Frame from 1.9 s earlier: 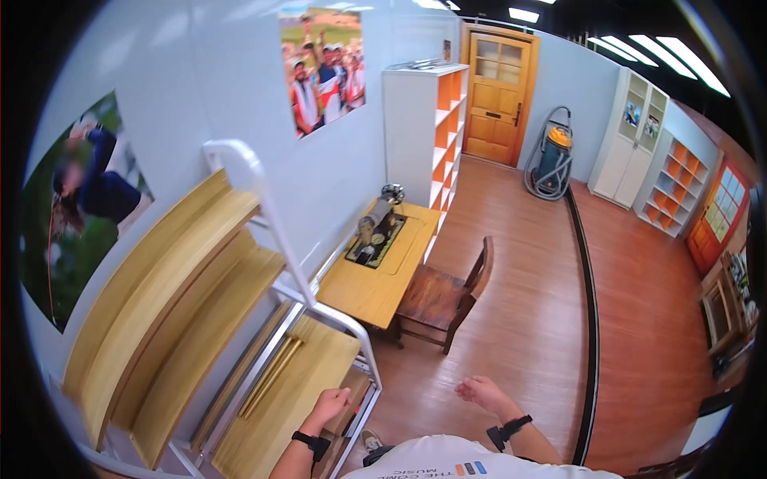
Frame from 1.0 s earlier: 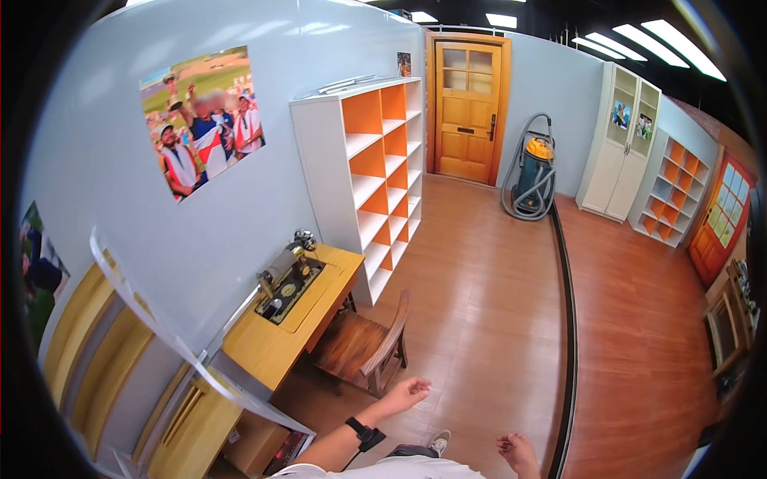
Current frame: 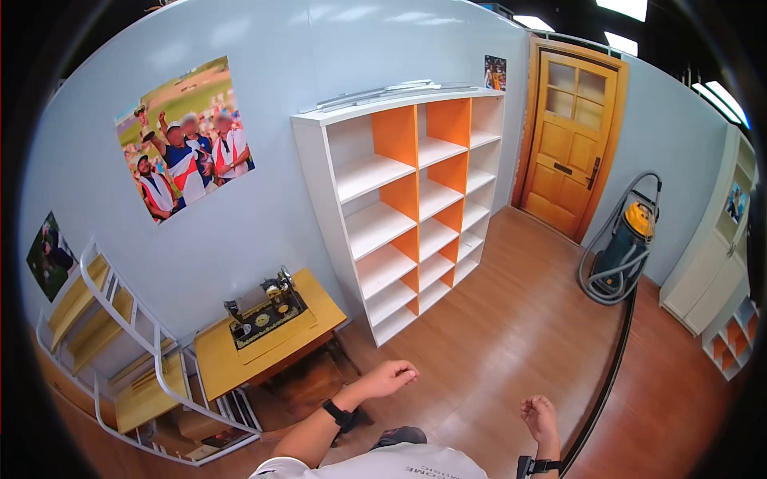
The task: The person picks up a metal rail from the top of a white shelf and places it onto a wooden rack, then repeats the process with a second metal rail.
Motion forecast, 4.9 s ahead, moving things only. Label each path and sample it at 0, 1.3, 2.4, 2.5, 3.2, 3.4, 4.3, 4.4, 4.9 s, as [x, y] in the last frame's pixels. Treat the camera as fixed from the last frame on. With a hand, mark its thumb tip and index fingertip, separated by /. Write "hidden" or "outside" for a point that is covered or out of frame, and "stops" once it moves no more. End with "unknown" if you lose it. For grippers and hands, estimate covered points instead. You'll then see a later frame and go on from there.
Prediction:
left hand: [414, 372]/[417, 375] [361, 118]/[360, 117] [363, 103]/[359, 100] [361, 101]/[357, 99] [344, 106]/[337, 105] [342, 102]/[335, 101] [375, 98]/[365, 97] stops
right hand: [535, 399]/[533, 402] [427, 89]/[426, 89] [422, 90]/[421, 88] [423, 90]/[421, 88] [431, 89]/[430, 87] [434, 85]/[435, 83] [437, 84]/[438, 83] [431, 84]/[431, 83] [427, 82]/[427, 82]

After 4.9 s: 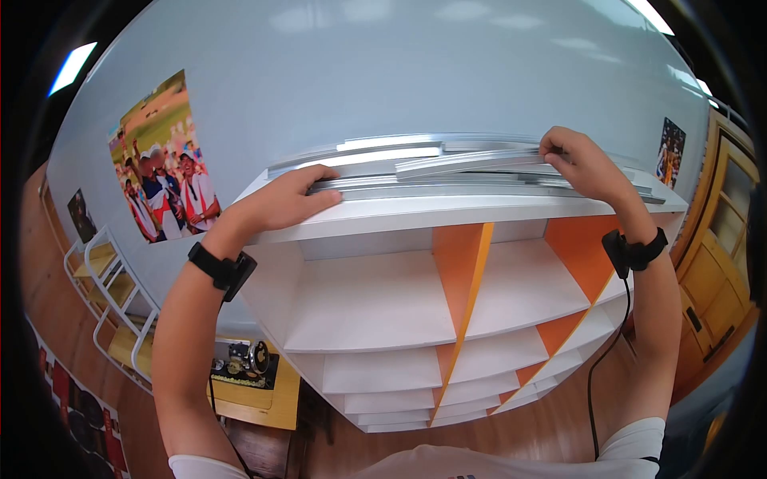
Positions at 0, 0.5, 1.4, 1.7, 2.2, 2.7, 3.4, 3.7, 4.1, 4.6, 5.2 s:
bundle of long silver metal rails: [461, 187] [493, 185] [516, 194] [508, 208] [356, 453] outside outside hidden hidden hidden [97, 437]
short silver metal rail: [476, 162] [517, 160] [517, 160] [517, 160] [517, 160] hidden hidden hidden hidden hidden hidden
left hand: [338, 195]/[336, 178] [339, 195]/[337, 180] [417, 217]/[392, 184] [376, 238]/[370, 193] outside/[246, 476] unknown
right hand: [550, 158]/[551, 155] [639, 181]/[640, 179] [600, 217]/[602, 188] [604, 235]/[609, 196] [459, 453]/[460, 413] outside outside outside outside unknown

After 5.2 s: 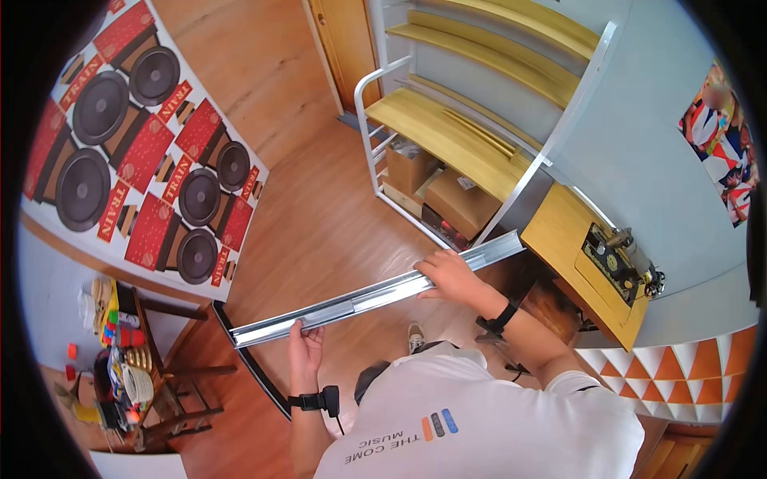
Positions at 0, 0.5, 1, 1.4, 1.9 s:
bundle of long silver metal rails: [374, 297] [360, 228] [388, 159] [425, 139] [455, 132]
left hand: [298, 321]/[302, 319] [293, 234]/[298, 232] [337, 147]/[342, 148] [382, 119]/[385, 122] [428, 111]/[427, 123]
right hand: [423, 298]/[420, 272] [441, 234]/[442, 245] [457, 178]/[449, 181] [470, 161]/[467, 164] [490, 162]/[486, 164]

